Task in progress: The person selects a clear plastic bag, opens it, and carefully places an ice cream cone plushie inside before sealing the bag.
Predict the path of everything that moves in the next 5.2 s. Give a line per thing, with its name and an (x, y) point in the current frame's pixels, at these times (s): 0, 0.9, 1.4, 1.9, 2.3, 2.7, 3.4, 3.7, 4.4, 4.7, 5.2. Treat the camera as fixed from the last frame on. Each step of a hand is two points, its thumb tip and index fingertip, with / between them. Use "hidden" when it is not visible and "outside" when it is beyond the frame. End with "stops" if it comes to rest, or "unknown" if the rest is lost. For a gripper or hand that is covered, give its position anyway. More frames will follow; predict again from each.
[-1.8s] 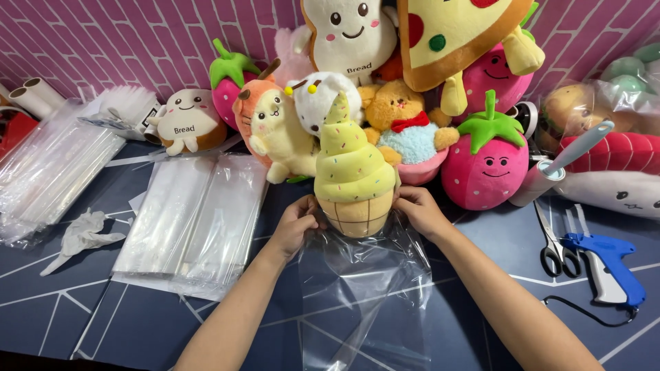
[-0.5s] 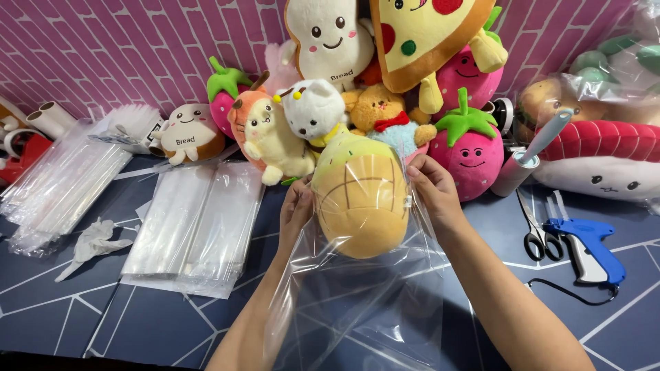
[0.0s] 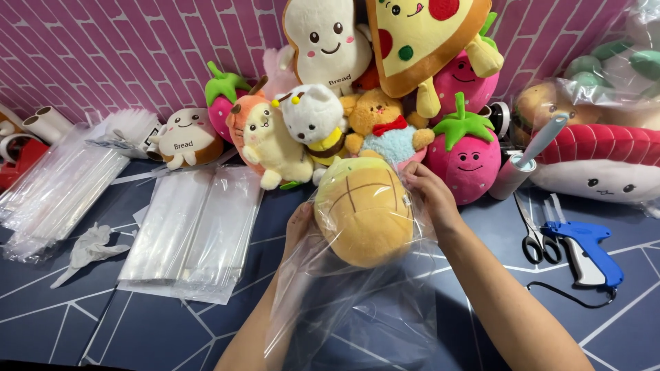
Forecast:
yellow ice cream cone plushie: (362, 209) (362, 249) (372, 255) (387, 208) (390, 259) (419, 281) (374, 266) (367, 257) (375, 236) (375, 236) (386, 237)
clear plastic bag: (356, 280) (370, 278) (362, 263) (384, 203) (392, 229) (425, 231) (387, 218) (378, 211) (392, 199) (397, 199) (395, 188)
left hand: (313, 200)/(312, 220) (306, 196)/(304, 217) (293, 202)/(297, 221) (300, 149)/(291, 164) (296, 120)/(298, 138) (308, 141)/(298, 153) (296, 142)/(275, 98) (344, 275)/(341, 222) (364, 269)/(337, 203) (364, 269)/(342, 204) (352, 238)/(347, 204)
right hand: (407, 176)/(405, 182) (403, 182)/(398, 189) (428, 168)/(425, 178) (541, 111)/(531, 109) (580, 107)/(568, 112) outside (451, 214)/(446, 223) (451, 248)/(432, 200) (403, 259)/(417, 255) (405, 273)/(412, 258) (421, 264)/(418, 217)

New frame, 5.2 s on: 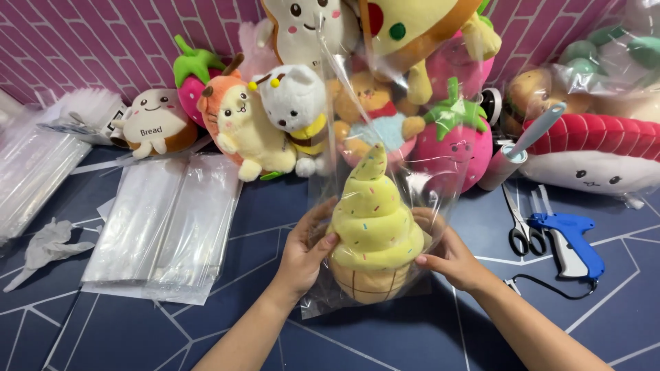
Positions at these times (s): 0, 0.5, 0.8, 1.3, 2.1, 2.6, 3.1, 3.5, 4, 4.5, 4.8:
yellow ice cream cone plushie: (373, 232) (402, 197) (412, 221) (397, 197) (390, 189) (387, 204) (366, 218) (370, 211) (403, 212) (392, 202) (391, 201)
clear plastic bag: (384, 180) (417, 120) (411, 158) (423, 146) (429, 143) (412, 156) (396, 164) (400, 157) (411, 156) (409, 154) (407, 153)
left hand: (338, 235)/(333, 198) (320, 176)/(347, 157) (348, 179)/(355, 150) (362, 104)/(373, 109) (359, 148)/(349, 160) (324, 168)/(331, 163) (296, 191)/(346, 183) (348, 212)/(339, 172) (360, 177)/(356, 154) (314, 137)/(323, 136) (308, 122)/(309, 119)
right hand: (410, 260)/(407, 210) (494, 144)/(494, 120) (473, 160)/(477, 161) (518, 159)/(522, 159) (508, 139)/(516, 138) (515, 173)/(483, 152) (401, 241)/(401, 215) (421, 240)/(426, 192) (481, 157)/(485, 155) (503, 149)/(502, 151) (493, 141)/(503, 143)

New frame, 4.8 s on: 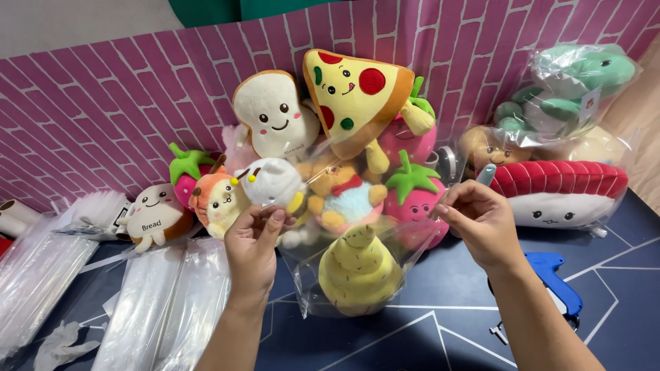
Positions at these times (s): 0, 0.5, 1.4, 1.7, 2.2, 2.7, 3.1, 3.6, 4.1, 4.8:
yellow ice cream cone plushie: (359, 271) (372, 263) (395, 265) (388, 259) (363, 264) (356, 269) (359, 269) (357, 271) (359, 277) (361, 280)
clear plastic bag: (366, 227) (366, 214) (393, 235) (383, 218) (364, 217) (358, 221) (364, 220) (360, 224) (363, 227) (366, 230)
left hand: (280, 212)/(282, 208) (275, 199)/(284, 195) (297, 186)/(306, 185) (288, 153)/(296, 159) (263, 152)/(250, 139) (250, 159)/(237, 157) (244, 180)/(239, 167) (257, 177)/(264, 175) (274, 195)/(275, 174) (276, 199)/(277, 174)
right hand: (435, 208)/(444, 208) (453, 200)/(450, 188) (491, 193)/(491, 193) (481, 147)/(499, 134) (472, 142)/(466, 130) (461, 160)/(456, 147) (474, 150)/(466, 139) (479, 144)/(469, 140) (484, 143)/(468, 138) (484, 147)/(465, 139)

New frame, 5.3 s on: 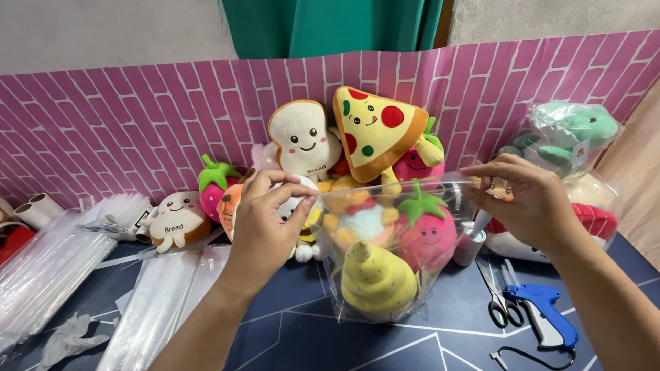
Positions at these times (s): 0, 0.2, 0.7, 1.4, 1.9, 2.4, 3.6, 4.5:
left hand: (313, 198)/(313, 193) (310, 194)/(314, 191) (299, 189)/(293, 175) (297, 190)/(289, 192) (297, 191)/(296, 189) (292, 190)/(295, 189) (290, 192)/(292, 191) (294, 197)/(292, 188)
right hand: (467, 195)/(461, 174) (467, 195)/(466, 180) (480, 187)/(477, 166) (489, 186)/(492, 179) (496, 190)/(487, 189) (491, 207)/(488, 191) (490, 186)/(465, 188) (475, 200)/(472, 191)

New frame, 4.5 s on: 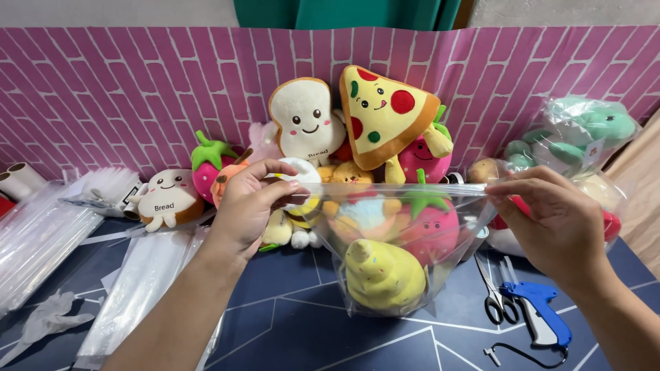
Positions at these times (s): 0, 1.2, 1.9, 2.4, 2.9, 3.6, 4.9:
yellow ice cream cone plushie: (384, 276) (353, 280) (354, 285) (356, 288) (357, 290) (357, 292) (369, 295)
clear plastic bag: (392, 244) (370, 244) (370, 249) (372, 252) (374, 255) (374, 258) (388, 268)
left hand: (296, 184)/(294, 174) (284, 168)/(265, 142) (282, 184)/(273, 161) (282, 187)/(274, 167) (277, 197)/(295, 191) (285, 204)/(290, 195) (309, 236)/(318, 247)
right hand: (491, 198)/(490, 189) (469, 209)/(473, 205) (474, 209)/(479, 204) (477, 212)/(480, 208) (477, 214)/(489, 206) (479, 215)/(488, 206) (492, 210)/(497, 201)

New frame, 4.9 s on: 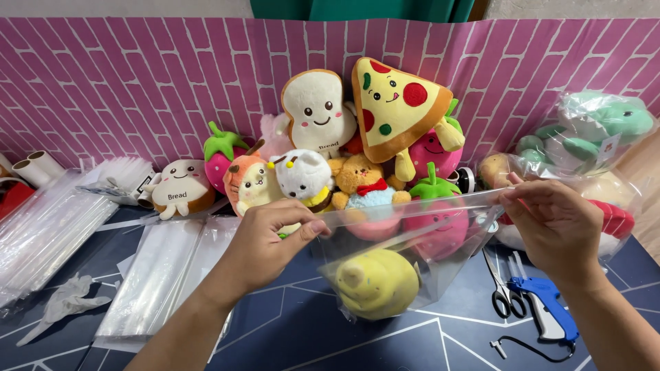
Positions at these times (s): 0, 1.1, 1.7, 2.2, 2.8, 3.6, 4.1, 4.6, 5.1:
clear plastic bag: (397, 258) (387, 247) (389, 248) (387, 251) (391, 255) (390, 255) (390, 257) stops
left hand: (321, 224)/(329, 235) (302, 179)/(316, 187) (306, 186)/(320, 194) (311, 196)/(305, 193) (321, 228)/(324, 208) (311, 199)/(316, 184) (312, 203)/(312, 198) (307, 205)/(307, 204) (303, 215)/(318, 212)
right hand: (502, 203)/(508, 193) (480, 218)/(487, 188) (485, 199)/(485, 192) (486, 205)/(488, 193) (489, 204)/(492, 191) (499, 221)/(507, 206) (508, 215)/(500, 216) (483, 237)/(489, 215) (484, 221)/(488, 212)

